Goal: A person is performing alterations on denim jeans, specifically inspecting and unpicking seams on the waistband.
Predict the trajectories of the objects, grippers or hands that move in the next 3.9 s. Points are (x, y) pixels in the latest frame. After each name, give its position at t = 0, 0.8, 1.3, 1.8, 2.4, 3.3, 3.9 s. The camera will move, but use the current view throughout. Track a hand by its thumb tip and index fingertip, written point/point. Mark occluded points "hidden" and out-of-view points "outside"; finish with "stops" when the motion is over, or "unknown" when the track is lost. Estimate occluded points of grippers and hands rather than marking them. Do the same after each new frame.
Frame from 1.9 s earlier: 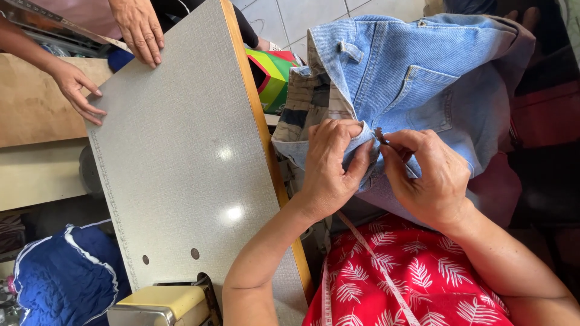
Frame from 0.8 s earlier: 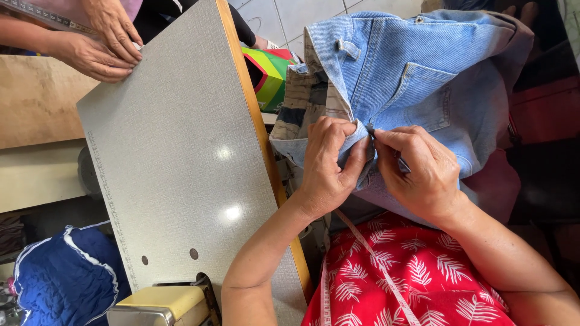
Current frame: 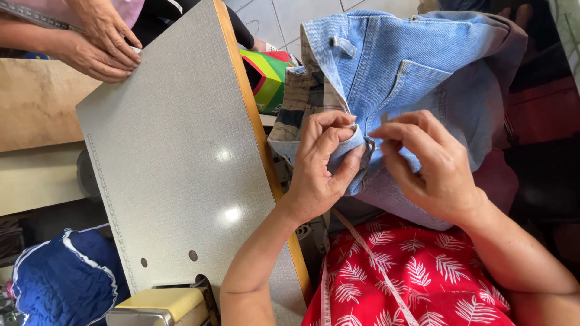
small razor blade: (383, 120) (366, 121) (375, 123) (396, 134) (373, 141) stops
right hand: (382, 146)/(375, 135) (365, 137)/(362, 131) (375, 130)/(374, 132) (405, 136)/(414, 121) (389, 143)/(385, 144) (382, 144)/(375, 146) (382, 146)/(376, 149)

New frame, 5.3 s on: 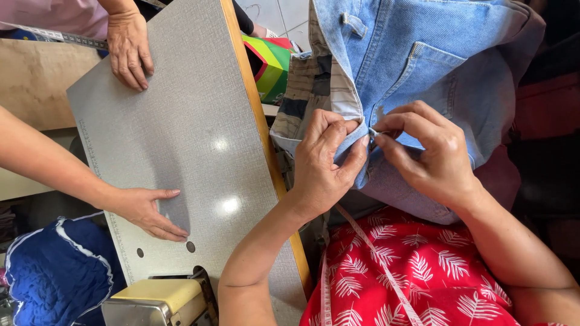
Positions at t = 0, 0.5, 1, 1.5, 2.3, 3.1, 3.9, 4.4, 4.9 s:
small razor blade: (380, 114) (378, 115) (402, 129) (384, 131) (380, 129) (377, 133) (372, 118) (392, 118) (388, 110)
left hand: (363, 138)/(359, 127) (370, 139)/(371, 131) (370, 137)/(368, 126) (372, 136)/(368, 128) (375, 135)/(369, 131) (367, 135)/(362, 133) (370, 142)/(371, 140) (365, 143)/(366, 134) (365, 140)/(374, 134)
right hand: (377, 136)/(378, 128) (380, 130)/(380, 132) (407, 134)/(412, 128) (392, 139)/(396, 133) (391, 137)/(386, 133) (392, 142)/(385, 135) (384, 134)/(378, 136) (385, 132)/(383, 129) (385, 126)/(384, 125)

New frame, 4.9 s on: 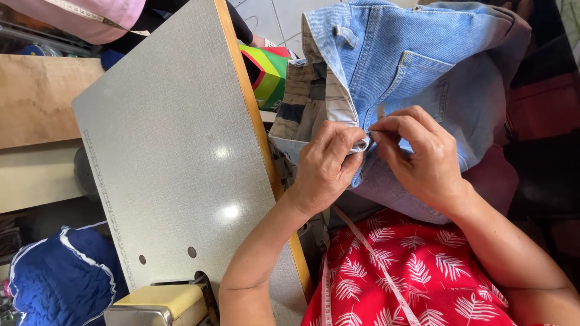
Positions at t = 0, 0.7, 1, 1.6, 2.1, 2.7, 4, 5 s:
small razor blade: (381, 111) hidden hidden (376, 140) (369, 136) (390, 129) (374, 118) outside
left hand: (359, 141)/(367, 135) (358, 153)/(365, 143) (358, 151)/(366, 143) (366, 151)/(370, 143) (363, 147)/(370, 141) (352, 143)/(357, 138) (361, 139)/(358, 140) (353, 136)/(340, 124)
right hand: (378, 127)/(377, 126) (390, 151)/(398, 145) (394, 144)/(394, 145) (390, 140)/(383, 138) (387, 140)/(375, 140) (404, 139)/(394, 137) (373, 135)/(373, 137) outside

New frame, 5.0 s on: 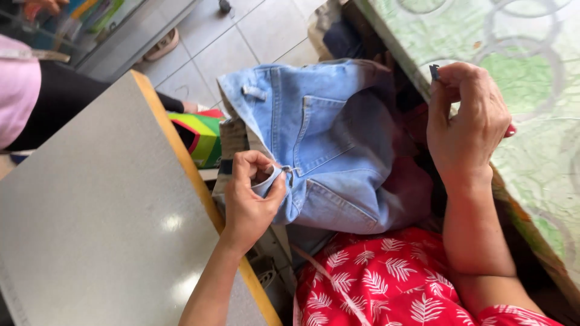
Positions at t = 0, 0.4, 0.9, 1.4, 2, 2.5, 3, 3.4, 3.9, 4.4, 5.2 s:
light blue denim jeans: (317, 145) (317, 147) (306, 153) (304, 153) (306, 145) (309, 145) (309, 143) (309, 143) (308, 142) (309, 142) (304, 145)
small razor blade: (435, 72) (455, 54) hidden hidden hidden hidden hidden hidden hidden hidden hidden
red-handled thread snips: (510, 130) (510, 130) (469, 139) (428, 148) (306, 166) (315, 176) (306, 181) (305, 182) (305, 182) (306, 178) (323, 161)
left hand: (282, 176)/(267, 168) (285, 172)/(277, 169) (278, 175)/(277, 169) (288, 173)/(286, 168) (289, 172)/(285, 166) (289, 175)/(286, 172) (289, 178)/(287, 173) (289, 178)/(289, 172) (289, 178)/(293, 171) (291, 178)/(292, 173) (284, 176)/(280, 168)
right hand: (443, 82)/(442, 77) (471, 61)/(467, 55) unknown

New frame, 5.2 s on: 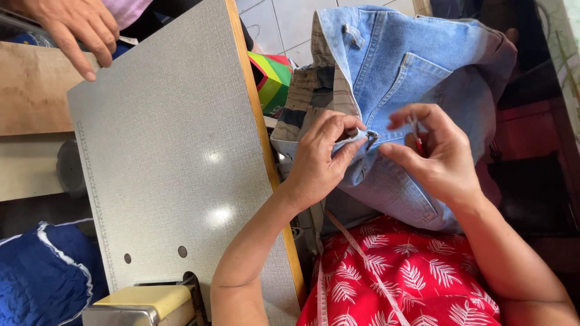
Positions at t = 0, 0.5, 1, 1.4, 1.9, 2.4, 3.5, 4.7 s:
light blue denim jeans: (399, 110) (393, 112) (380, 118) (382, 149) (410, 105) (415, 184) (389, 118) (378, 134)
red-handled thread snips: (416, 134) (413, 130) (415, 132) (377, 110) outside outside (402, 170) (405, 156)
left hand: (363, 139)/(362, 128) (342, 139)/(338, 137) (353, 132)/(353, 121) (350, 135)/(358, 116) (294, 99)/(296, 95) outside/(323, 300) (337, 132)/(338, 123) (362, 169)/(359, 161)
right hand: (382, 147)/(393, 125) (386, 133)/(394, 128) (388, 143)/(399, 125) (352, 131)/(371, 112) outside outside (397, 174)/(396, 162) (378, 154)/(378, 149)

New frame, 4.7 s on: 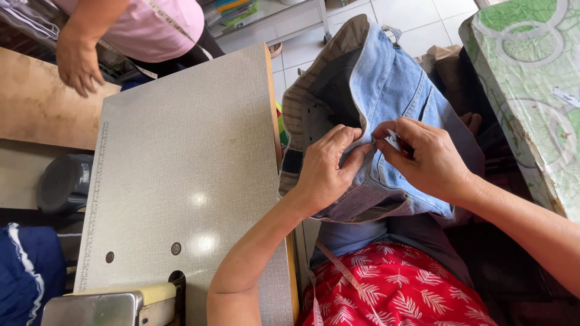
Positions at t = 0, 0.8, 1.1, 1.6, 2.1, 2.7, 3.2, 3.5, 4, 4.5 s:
red-handled thread snips: (399, 144) (390, 137) (375, 164) stops
left hand: (368, 144)/(366, 140) (367, 143)/(362, 139) (365, 150)/(357, 149) (365, 155)/(359, 154) (365, 155)/(361, 155) stops
right hand: (379, 143)/(379, 139) (381, 151)/(391, 154) (373, 170)/(394, 188) (376, 166)/(386, 188) (375, 165)/(384, 187) (378, 161)/(380, 186) (376, 162)/(381, 186) (374, 163)/(388, 184) (373, 166)/(392, 184) (375, 167)/(377, 187)

